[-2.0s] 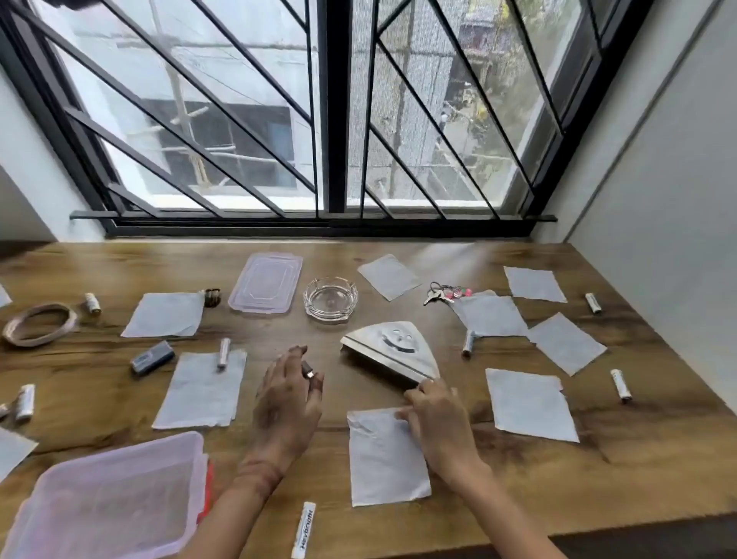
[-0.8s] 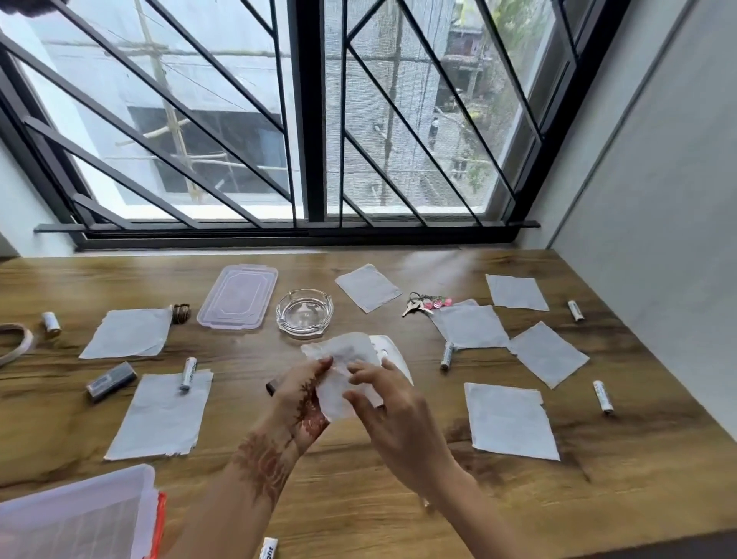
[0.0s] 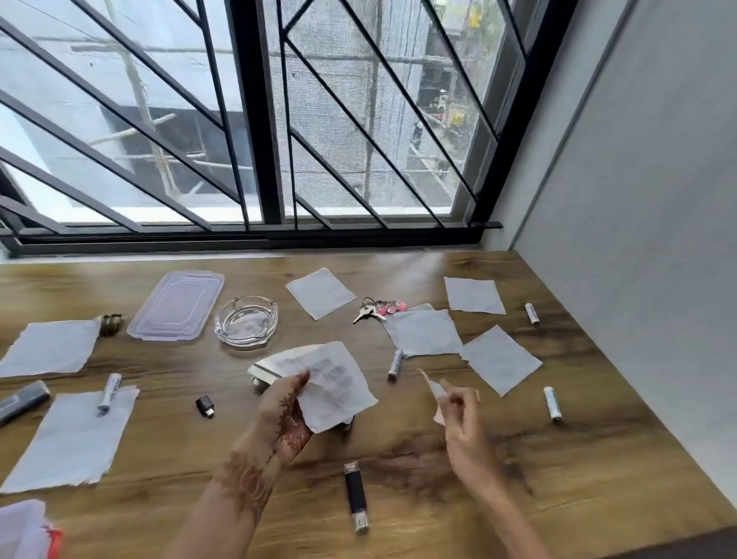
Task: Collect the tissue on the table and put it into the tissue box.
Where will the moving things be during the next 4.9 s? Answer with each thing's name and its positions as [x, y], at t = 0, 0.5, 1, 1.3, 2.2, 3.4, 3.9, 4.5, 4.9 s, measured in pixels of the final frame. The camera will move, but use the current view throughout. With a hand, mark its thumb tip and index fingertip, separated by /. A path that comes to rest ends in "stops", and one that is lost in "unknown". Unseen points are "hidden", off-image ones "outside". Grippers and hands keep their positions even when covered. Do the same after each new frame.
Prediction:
white tissue: [439, 399] [313, 355] hidden hidden hidden hidden hidden hidden hidden
white tissue: [501, 360] [501, 360] [501, 360] [501, 360] [393, 286] hidden hidden hidden hidden
white tissue: [424, 331] [424, 331] [424, 331] [424, 331] [424, 331] [424, 331] [379, 296] [292, 309] hidden
stack of white tissues: hidden hidden [293, 355] [288, 347] [301, 333] [287, 328] [291, 329] [282, 314] [271, 308]
left hand: [314, 369]/[332, 355] [298, 346]/[322, 341] [282, 336]/[305, 338] [276, 329]/[288, 329] [295, 315]/[304, 309] [276, 309]/[288, 306] [280, 313]/[290, 307] [267, 274]/[302, 288] [264, 297]/[271, 287]
right hand: [439, 395]/[436, 401] [302, 352]/[302, 327] [310, 333]/[306, 325] [420, 343]/[421, 343] [379, 289]/[378, 297] [443, 337]/[451, 341] [393, 287]/[395, 286] [263, 326]/[279, 314] [346, 289]/[352, 295]

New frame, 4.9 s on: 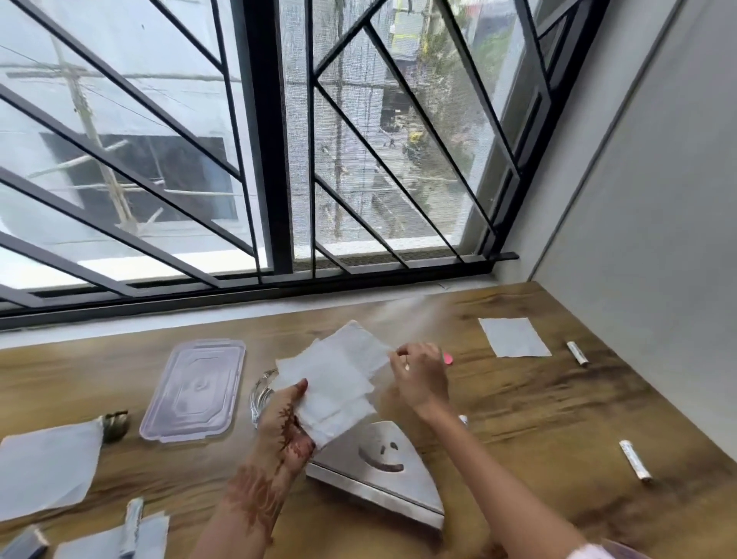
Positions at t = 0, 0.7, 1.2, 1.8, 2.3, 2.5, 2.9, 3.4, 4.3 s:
white tissue: [362, 346] [359, 338] [325, 404] hidden hidden hidden hidden hidden hidden
white tissue: [514, 337] [514, 337] [514, 337] [514, 337] [497, 338] [460, 324] [346, 361] hidden hidden
stack of white tissues: [327, 391] [307, 395] [320, 410] [344, 397] [336, 399] [338, 397] [321, 396] [201, 440] outside
left hand: [316, 376]/[326, 366] [293, 383]/[308, 372] [303, 385]/[332, 380] [332, 392]/[341, 386] [324, 390]/[335, 385] [328, 390]/[338, 386] [312, 381]/[331, 376] [198, 425]/[234, 416] outside
right hand: [394, 350]/[398, 354] [380, 332]/[381, 332] [370, 386]/[342, 384] [456, 353]/[454, 333] [490, 350]/[488, 354] [459, 332]/[456, 337] [342, 371]/[337, 372] [226, 429]/[224, 418] [151, 519]/[160, 529]

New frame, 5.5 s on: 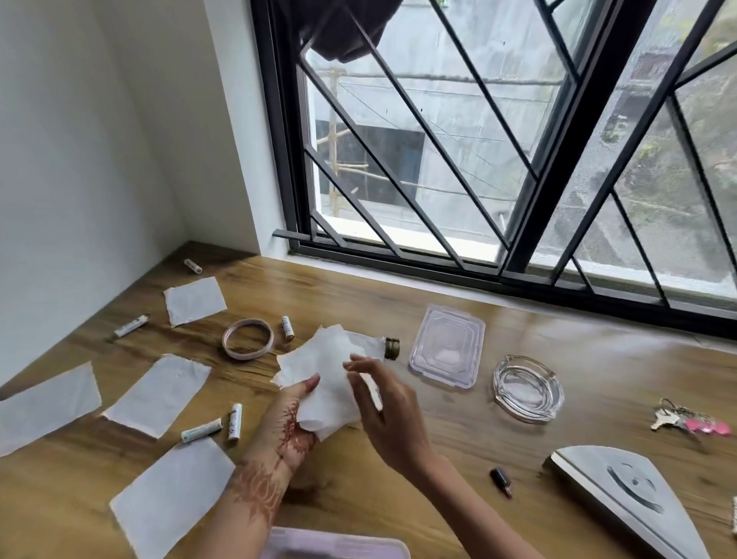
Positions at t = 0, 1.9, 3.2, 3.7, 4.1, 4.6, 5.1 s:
white tissue: [367, 346] [223, 364] hidden hidden hidden hidden hidden
white tissue: [170, 493] [170, 493] [144, 345] [67, 406] hidden hidden hidden
white tissue: [159, 394] [159, 394] [159, 394] [159, 394] [159, 394] [149, 376] [40, 406]
stack of white tissues: [324, 380] [214, 368] [113, 417] [62, 418] [52, 422] [40, 427] [14, 421]
left hand: [336, 373]/[344, 369] [204, 363]/[228, 378] [98, 410]/[116, 397] [64, 412]/[98, 405] unknown
right hand: [351, 373]/[345, 366] [249, 330]/[232, 341] [134, 374]/[137, 375] [42, 430]/[56, 421] [180, 377]/[190, 364] [171, 365]/[165, 360] [32, 426]/[25, 413]

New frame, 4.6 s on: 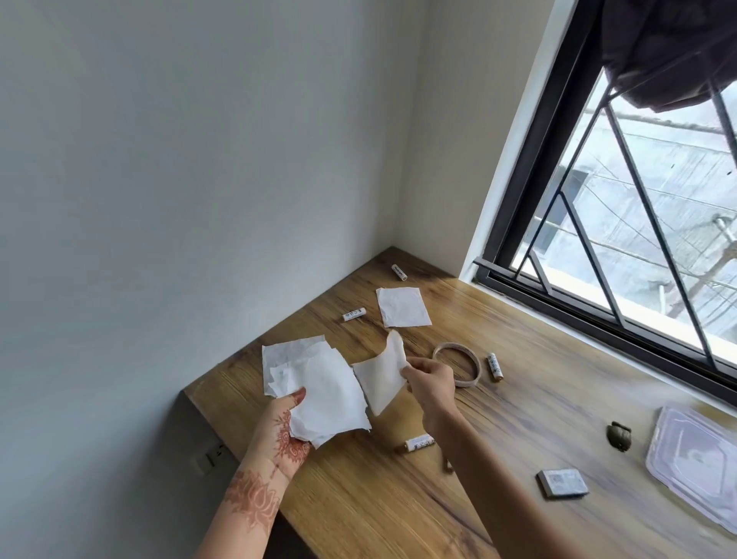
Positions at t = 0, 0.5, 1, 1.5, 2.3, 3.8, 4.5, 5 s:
white tissue: [383, 372] [311, 370] hidden hidden hidden hidden hidden hidden
white tissue: [403, 307] [403, 307] [403, 307] [403, 307] [385, 293] hidden hidden hidden
white tissue: [287, 356] [287, 356] [287, 356] [287, 356] [287, 356] [325, 347] [330, 344] hidden
stack of white tissues: [326, 393] [309, 380] [309, 377] [305, 358] [314, 328] [290, 315] [327, 343] [409, 361]
left hand: [312, 390]/[319, 392] [307, 369]/[322, 362] [309, 376]/[316, 372] [295, 355]/[297, 360] [308, 320]/[315, 321] [283, 308]/[287, 303] unknown
right hand: [404, 369]/[398, 362] [322, 390]/[321, 377] [323, 368]/[324, 360] [400, 331]/[399, 330] [386, 299]/[382, 306] [353, 352]/[356, 357] [323, 341]/[331, 343] [417, 368]/[414, 361]

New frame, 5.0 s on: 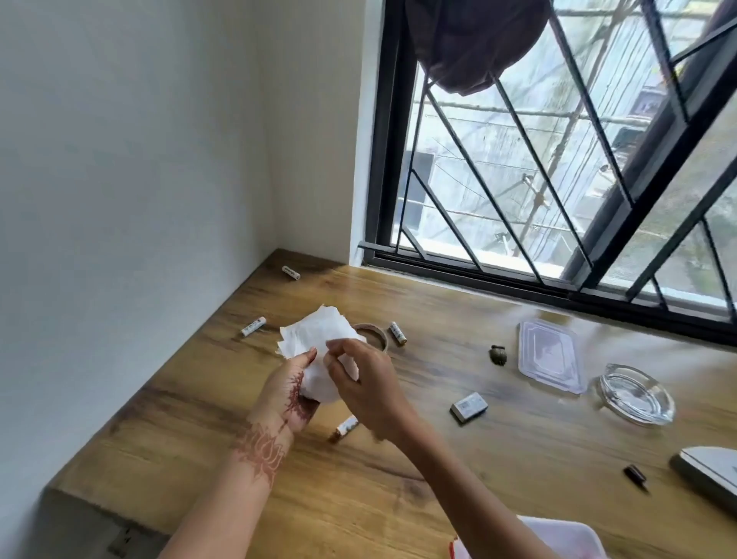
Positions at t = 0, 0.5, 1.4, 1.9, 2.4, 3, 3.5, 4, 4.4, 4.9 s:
stack of white tissues: [320, 349] [423, 350] [656, 400] [687, 424] [705, 422] [712, 426] outside outside outside outside
metal smiley-face tissue holder: [711, 474] [711, 474] [711, 474] outside outside outside stops
left hand: [317, 346]/[324, 354] [412, 344]/[422, 343] [641, 392]/[677, 387] [675, 414]/[694, 405] [679, 409]/[734, 410] [702, 416]/[716, 409] outside outside outside outside
right hand: [328, 352]/[325, 348] [465, 342]/[460, 342] outside outside outside outside outside outside outside outside

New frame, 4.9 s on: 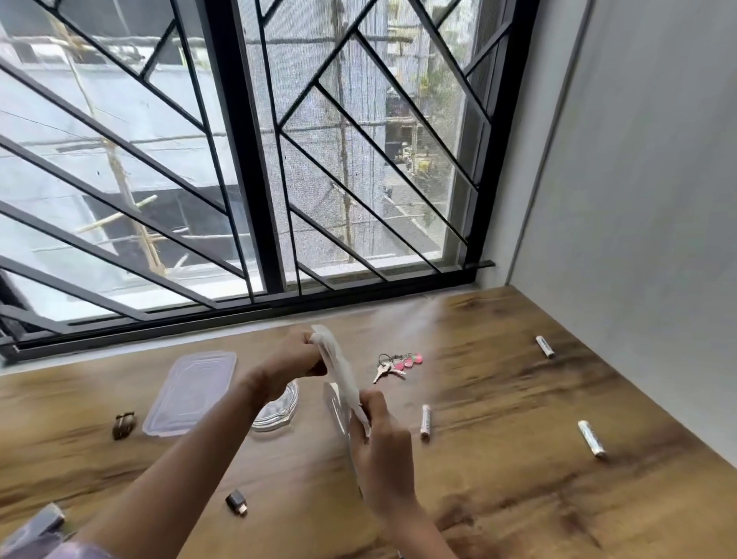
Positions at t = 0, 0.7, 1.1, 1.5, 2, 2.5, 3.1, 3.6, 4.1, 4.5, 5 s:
stack of white tissues: [342, 375] [334, 394] [340, 405] [342, 405] [341, 399] [421, 340] [535, 267] [541, 269] [539, 276] [544, 274] [555, 271]
metal smiley-face tissue holder: [340, 417] [340, 417] [340, 417] [358, 433] [339, 415] [412, 350] [529, 277] [535, 277] [532, 284] [539, 285] [550, 287]
left hand: [328, 357]/[339, 357] [307, 380]/[324, 374] [308, 382]/[329, 367] [316, 424]/[314, 402] [334, 471]/[350, 421] [402, 405]/[434, 364] [530, 313]/[554, 287] [538, 313]/[558, 296] [536, 320]/[550, 296] [521, 319]/[525, 301] [473, 358]/[485, 332]
right hand: [346, 417]/[353, 401] [342, 434]/[346, 415] [341, 437]/[352, 424] [331, 458]/[370, 411] [344, 452]/[355, 436] [415, 390]/[428, 371] [533, 306]/[540, 289] [539, 307]/[542, 298] [540, 315]/[541, 302] [539, 309]/[558, 291] [517, 337]/[534, 314]

